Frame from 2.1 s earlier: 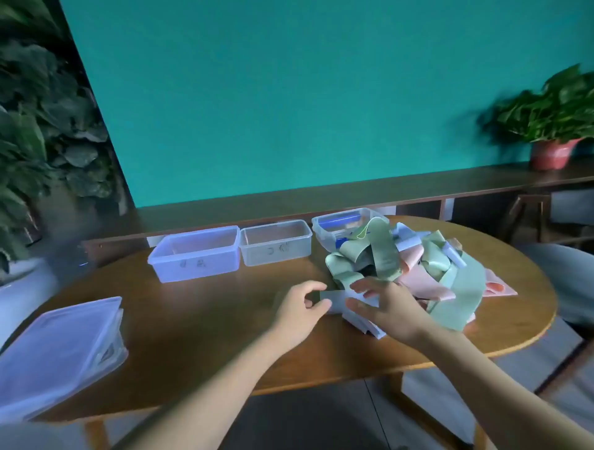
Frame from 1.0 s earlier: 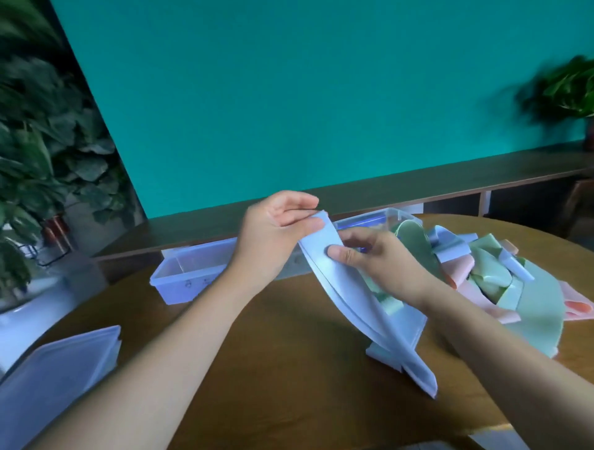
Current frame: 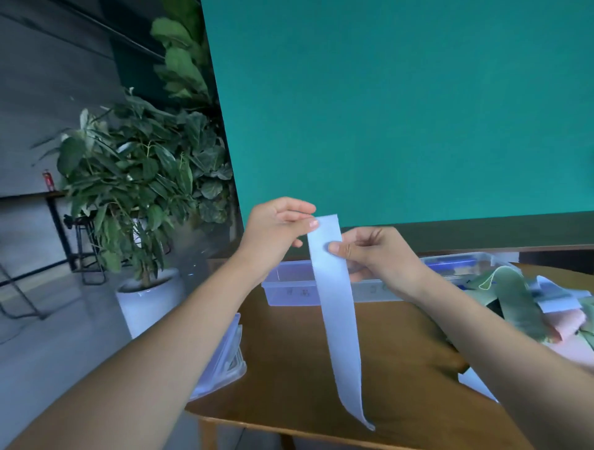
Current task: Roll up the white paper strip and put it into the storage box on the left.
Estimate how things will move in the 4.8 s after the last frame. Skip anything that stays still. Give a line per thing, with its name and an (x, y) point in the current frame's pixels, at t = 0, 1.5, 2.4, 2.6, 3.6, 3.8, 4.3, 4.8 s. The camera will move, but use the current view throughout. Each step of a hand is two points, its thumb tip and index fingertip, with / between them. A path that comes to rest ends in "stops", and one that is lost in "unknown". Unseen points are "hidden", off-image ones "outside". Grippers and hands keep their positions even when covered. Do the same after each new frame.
pale blue-white strip: (340, 317) (348, 364) (343, 370) (338, 359) (314, 314) (312, 272) (324, 296) (331, 315)
left hand: (313, 222)/(312, 212) (326, 352)/(328, 348) (322, 292)/(323, 291) (305, 283)/(307, 284) (313, 244)/(314, 253) (317, 209)/(314, 221) (327, 178)/(333, 181) (317, 207)/(329, 195)
right hand: (331, 246)/(331, 251) (349, 303)/(366, 307) (336, 300)/(334, 305) (325, 300)/(323, 314) (313, 283)/(305, 285) (304, 262)/(298, 257) (303, 257)/(295, 259) (303, 273)/(298, 277)

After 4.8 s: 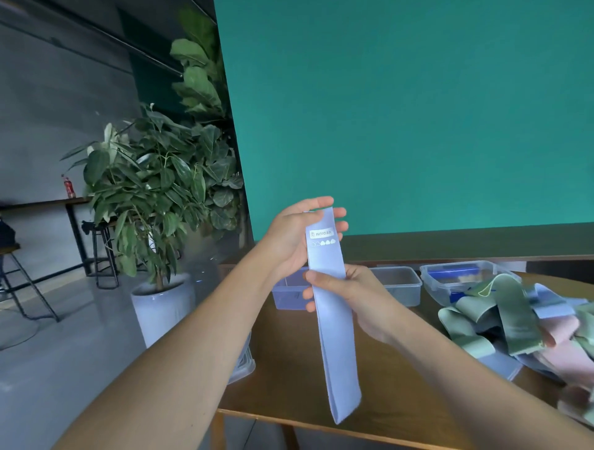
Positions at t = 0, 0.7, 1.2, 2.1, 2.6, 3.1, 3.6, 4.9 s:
pale blue-white strip: (334, 314) (320, 325) (333, 341) (321, 342) (321, 346) stops
left hand: (322, 216)/(333, 205) (308, 243)/(316, 231) (311, 279)/(317, 275) (308, 279)/(308, 274) (308, 297)/(305, 291) (308, 301)/(308, 299) (305, 307)/(301, 302) (322, 386)/(319, 387)
right hand: (309, 274)/(304, 279) (298, 316)/(292, 320) (328, 344)/(325, 346) (322, 360)/(319, 358) (327, 371)/(327, 359) (329, 385)/(332, 383) (332, 391)/(332, 385) (334, 394)/(337, 390)

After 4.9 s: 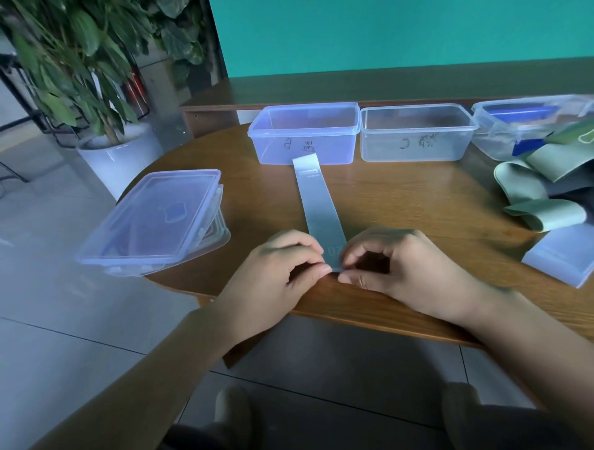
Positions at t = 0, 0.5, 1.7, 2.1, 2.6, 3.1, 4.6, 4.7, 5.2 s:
left hand: (325, 264)/(319, 264) (324, 271)/(316, 279) (327, 272)/(316, 270) (322, 261)/(312, 262) (326, 266)/(325, 262) (320, 256)/(325, 256) (319, 239)/(323, 240) (323, 241)/(323, 238) (322, 236)/(323, 235)
right hand: (343, 275)/(346, 269) (346, 276)/(351, 283) (342, 277)/(348, 274) (340, 266)/(357, 264) (340, 262)/(337, 263) (337, 259)/(340, 264) (335, 254)/(327, 247) (334, 247)/(327, 244) (336, 236)/(327, 236)

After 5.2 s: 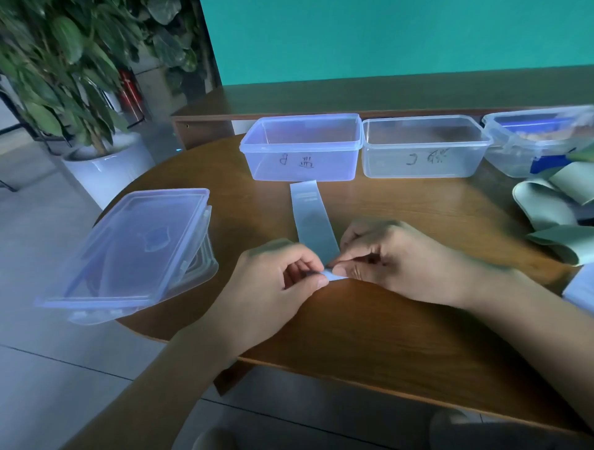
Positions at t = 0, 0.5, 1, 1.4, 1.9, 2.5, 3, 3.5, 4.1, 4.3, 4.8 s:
pale blue-white strip: (316, 237) (315, 234) (313, 233) (312, 230) (311, 226) (318, 234) (321, 243) (321, 239) (321, 239) (327, 248) (328, 250)
left hand: (323, 272)/(324, 270) (317, 264)/(320, 266) (317, 262)/(318, 253) (319, 259)/(319, 241) (316, 248)/(315, 233) (318, 255)/(321, 248) (313, 260)/(319, 249) (312, 255)/(318, 248) (320, 255)/(322, 242) (325, 263)/(328, 249) (320, 254)/(322, 243)
right hand: (339, 272)/(329, 270) (338, 270)/(329, 262) (334, 265)/(329, 256) (333, 255)/(322, 247) (331, 253)/(321, 242) (338, 258)/(329, 248) (339, 260)/(336, 260) (336, 252)/(329, 251) (337, 254)/(330, 245) (345, 261)/(334, 253) (343, 267)/(334, 253)

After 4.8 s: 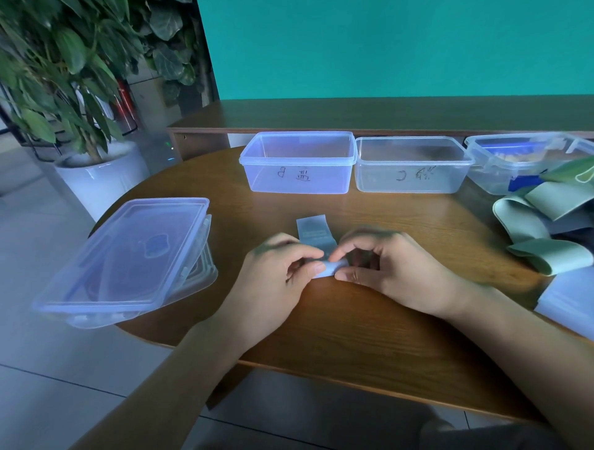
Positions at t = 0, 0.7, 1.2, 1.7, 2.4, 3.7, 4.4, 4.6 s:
pale blue-white strip: (325, 258) (319, 248) (316, 245) (322, 247) (325, 251) (321, 233) (317, 219) (318, 214)
left hand: (318, 262)/(319, 252) (310, 256)/(313, 242) (319, 258)/(317, 235) (316, 251)/(315, 240) (319, 261)/(321, 246) (312, 248)/(317, 220) (318, 224)/(316, 211) (319, 219)/(317, 207)
right hand: (338, 275)/(331, 262) (335, 258)/(325, 247) (333, 250)/(323, 237) (337, 254)/(325, 239) (337, 248)/(330, 244) (333, 232)/(323, 219) (331, 220)/(319, 213) (331, 216)/(324, 204)

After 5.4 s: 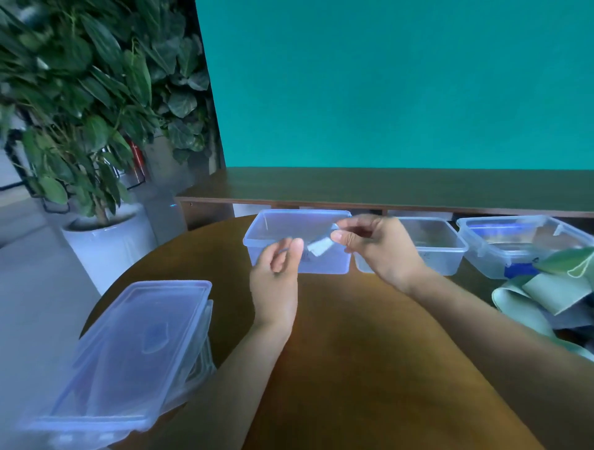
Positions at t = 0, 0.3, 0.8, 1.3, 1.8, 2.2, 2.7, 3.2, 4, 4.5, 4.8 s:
pale blue-white strip: (321, 245) (286, 223) (272, 232) (270, 230) (270, 230) (272, 230) (272, 230) (272, 230) (272, 230) (272, 230) hidden
pale blue-white strip: (586, 423) (586, 423) (586, 423) (586, 423) (586, 423) (586, 423) (586, 423) (586, 423) outside outside (577, 385)
left hand: (294, 240)/(292, 240) (263, 233)/(248, 229) (260, 233)/(253, 226) (262, 232)/(255, 225) (264, 231)/(253, 223) (267, 231)/(252, 221) (323, 259)/(312, 247) (510, 372)/(497, 347) outside outside outside
right hand: (335, 234)/(336, 229) (292, 214)/(294, 208) (271, 227)/(277, 225) (269, 223)/(278, 223) (276, 222)/(279, 221) (281, 218)/(281, 216) (352, 252)/(356, 246) (557, 381)/(553, 370) outside outside outside

